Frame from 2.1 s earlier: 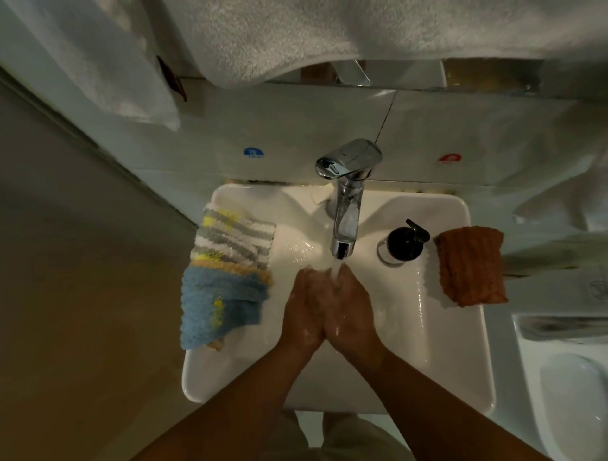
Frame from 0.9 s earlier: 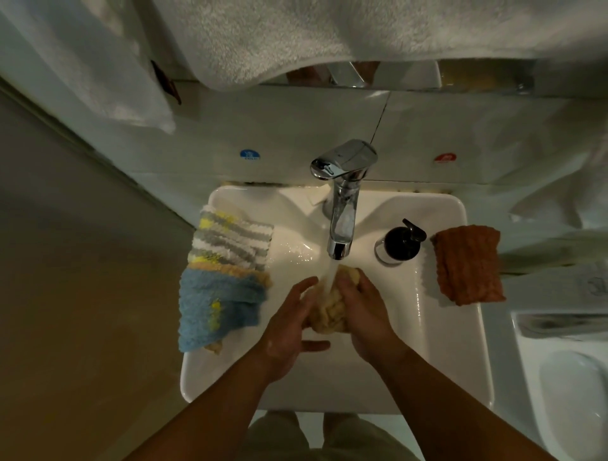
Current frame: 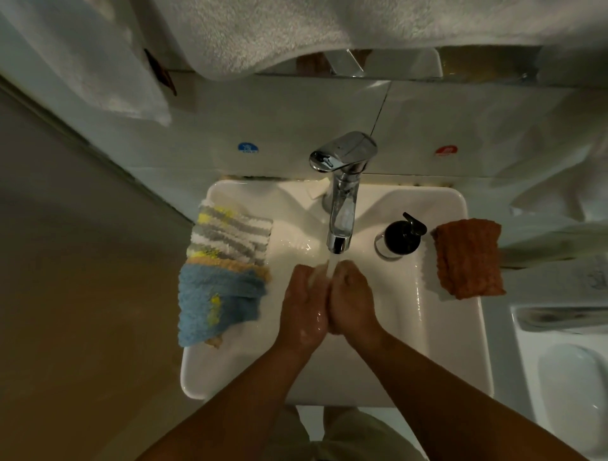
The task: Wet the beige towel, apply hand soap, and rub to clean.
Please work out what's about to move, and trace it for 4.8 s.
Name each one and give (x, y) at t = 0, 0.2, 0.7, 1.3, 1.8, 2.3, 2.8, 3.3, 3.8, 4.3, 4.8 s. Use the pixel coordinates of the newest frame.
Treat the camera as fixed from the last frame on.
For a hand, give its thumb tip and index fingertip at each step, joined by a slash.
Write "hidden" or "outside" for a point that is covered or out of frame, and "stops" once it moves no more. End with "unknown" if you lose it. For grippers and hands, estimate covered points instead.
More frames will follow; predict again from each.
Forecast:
pale beige ribbed towel: (327, 282) (327, 279) (325, 282) (323, 285) (328, 288) (322, 290) (319, 297) (324, 295) (324, 279) (323, 284) (322, 289)
left hand: (331, 269)/(328, 277) (311, 272)/(319, 270) (313, 273)/(324, 276) (315, 275)/(326, 279) (311, 273)/(321, 282) (312, 280)/(320, 285) (317, 286)/(312, 264) (312, 269)/(312, 264) (326, 277)/(318, 258) (335, 279)/(331, 279) (317, 276)/(318, 266)
right hand: (330, 265)/(327, 280) (321, 267)/(317, 292) (317, 270)/(320, 291) (319, 275)/(321, 281) (321, 275)/(324, 292) (306, 283)/(319, 294) (323, 276)/(321, 277) (344, 270)/(324, 279) (329, 269)/(318, 273) (310, 279)/(316, 279) (339, 259)/(321, 273)

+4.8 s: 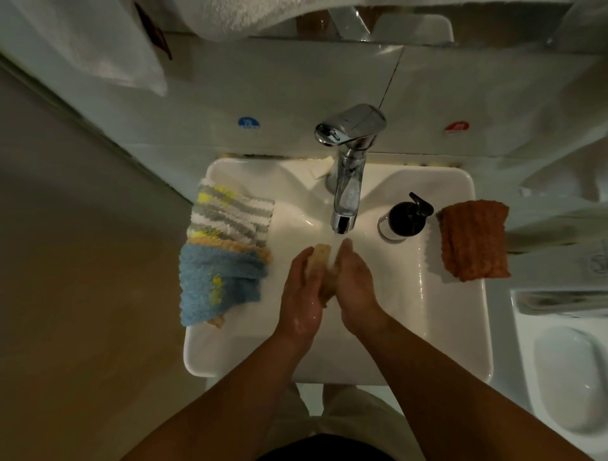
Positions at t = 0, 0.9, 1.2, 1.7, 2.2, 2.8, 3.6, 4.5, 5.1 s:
pale beige ribbed towel: (324, 270) (320, 269) (319, 270) (319, 272) (323, 236) (300, 237) hidden hidden hidden
left hand: (319, 257)/(321, 248) (318, 258)/(319, 254) (332, 255)/(328, 268) (318, 252)/(321, 252) (316, 225)/(321, 212) (283, 219)/(293, 219) (320, 263)/(324, 280) (319, 263)/(320, 271) (324, 269)/(323, 270)
right hand: (342, 240)/(323, 255) (320, 254)/(316, 250) (322, 258)/(318, 271) (324, 251)/(318, 259) (332, 226)/(329, 211) (300, 234)/(304, 198) (316, 272)/(316, 265) (325, 272)/(325, 268) (328, 259)/(323, 268)

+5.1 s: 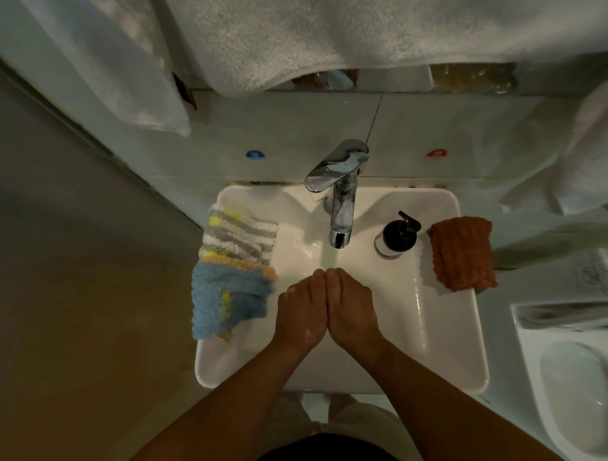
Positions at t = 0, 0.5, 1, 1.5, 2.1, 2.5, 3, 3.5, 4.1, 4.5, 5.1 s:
pale beige ribbed towel: hidden hidden (319, 292) (314, 297) (314, 296) (321, 286) (311, 263) (329, 246) (338, 262) (331, 281) (327, 280)
left hand: (325, 282)/(324, 284) (318, 281)/(317, 291) (322, 293)/(311, 272) (306, 299)/(296, 273) (290, 309)/(287, 282) (273, 313)/(272, 270) (228, 267)/(231, 241) (179, 174)/(184, 183) (267, 277)/(236, 176) (245, 277)/(245, 251) (245, 276)/(250, 256)
right hand: (327, 272)/(324, 282) (325, 285)/(326, 286) (324, 286)/(323, 279) (326, 288)/(320, 275) (350, 276)/(352, 257) (379, 251)/(377, 253) (404, 239)/(421, 231) (481, 152)/(458, 170) (410, 226)/(407, 197) (419, 252)/(426, 204) (404, 277)/(397, 243)

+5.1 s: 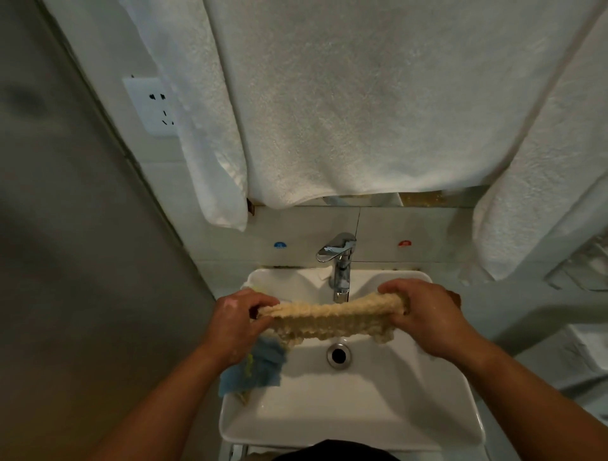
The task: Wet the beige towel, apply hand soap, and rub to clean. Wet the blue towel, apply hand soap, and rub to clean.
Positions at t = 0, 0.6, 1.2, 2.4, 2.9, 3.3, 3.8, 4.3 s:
pale beige ribbed towel: (333, 318) (327, 314) (329, 323) (324, 360) (362, 372) (453, 350) (440, 357) (436, 348)
left hand: (275, 320)/(280, 302) (257, 291)/(269, 293) (263, 292)/(268, 301) (322, 325)/(317, 338) (342, 331)/(343, 342) (427, 308)/(425, 315) (423, 323)/(417, 332) (397, 327)/(388, 340)
right hand: (384, 313)/(376, 290) (384, 290)/(372, 288) (390, 294)/(383, 293) (329, 339)/(313, 342) (387, 324)/(381, 345) (474, 303)/(469, 318) (464, 315)/(460, 333) (425, 312)/(436, 309)

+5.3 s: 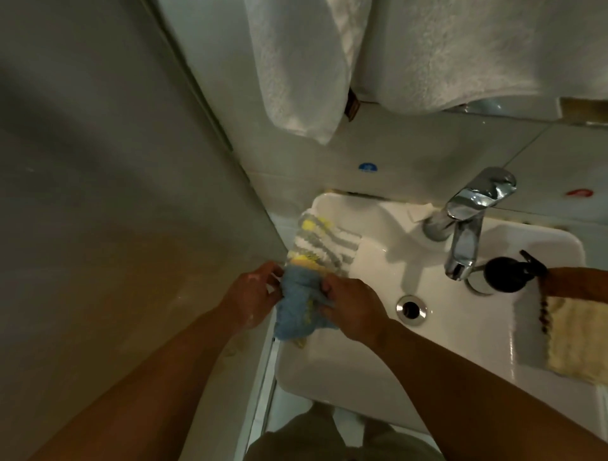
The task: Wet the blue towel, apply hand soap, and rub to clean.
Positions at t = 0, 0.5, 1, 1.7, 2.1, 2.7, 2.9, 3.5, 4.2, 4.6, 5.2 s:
blue towel with yellow stain: (304, 304) (318, 322) (407, 344) (418, 339) (417, 340) (410, 338) (409, 337) (409, 354) (409, 353) (410, 353) (402, 345)
left hand: (280, 293)/(283, 279) (281, 300)/(282, 302) (364, 330)/(382, 312) (376, 334)/(385, 308) (376, 334)/(384, 305) (373, 341)/(383, 313) (371, 344)/(382, 313) (378, 349)/(383, 319) (378, 351)/(384, 320) (376, 350)/(383, 319) (364, 348)/(370, 316)
right hand: (317, 303)/(321, 287) (356, 310)/(360, 312) (442, 348)/(440, 334) (447, 225)/(460, 192) (461, 205)/(473, 188) (461, 317)/(466, 315) (445, 345)/(441, 329) (438, 366)/(441, 341) (435, 366)/(438, 342) (437, 367)/(439, 340) (430, 362)/(436, 333)

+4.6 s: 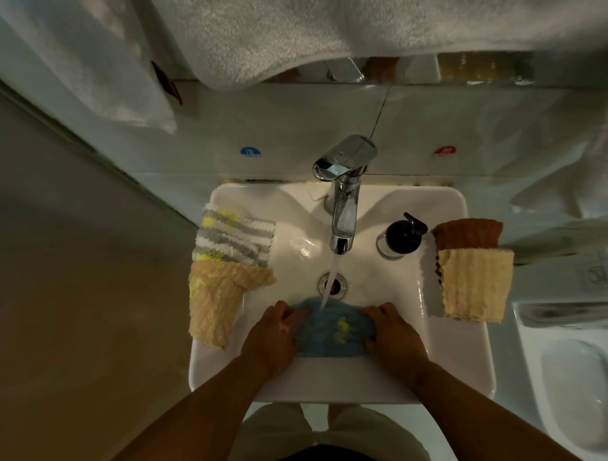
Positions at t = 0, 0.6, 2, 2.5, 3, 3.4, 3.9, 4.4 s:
blue towel with yellow stain: (335, 328) (327, 321) (335, 321) (334, 322) (327, 321) stops
soap bottle with black pump: (401, 239) (401, 239) (401, 239) (391, 292) (373, 326) (355, 329) stops
left hand: (302, 333)/(306, 301) (290, 334)/(294, 301) (290, 340)/(294, 303) (289, 340)/(292, 305) (291, 334)/(292, 302) (290, 336)/(292, 303) (291, 333)/(294, 301) (291, 341)/(292, 308)
right hand: (360, 335)/(361, 309) (353, 332)/(357, 304) (376, 261)/(417, 241) (373, 302)/(383, 282) (357, 340)/(352, 277) (344, 345)/(333, 291) (356, 342)/(332, 299) (352, 343)/(329, 298)

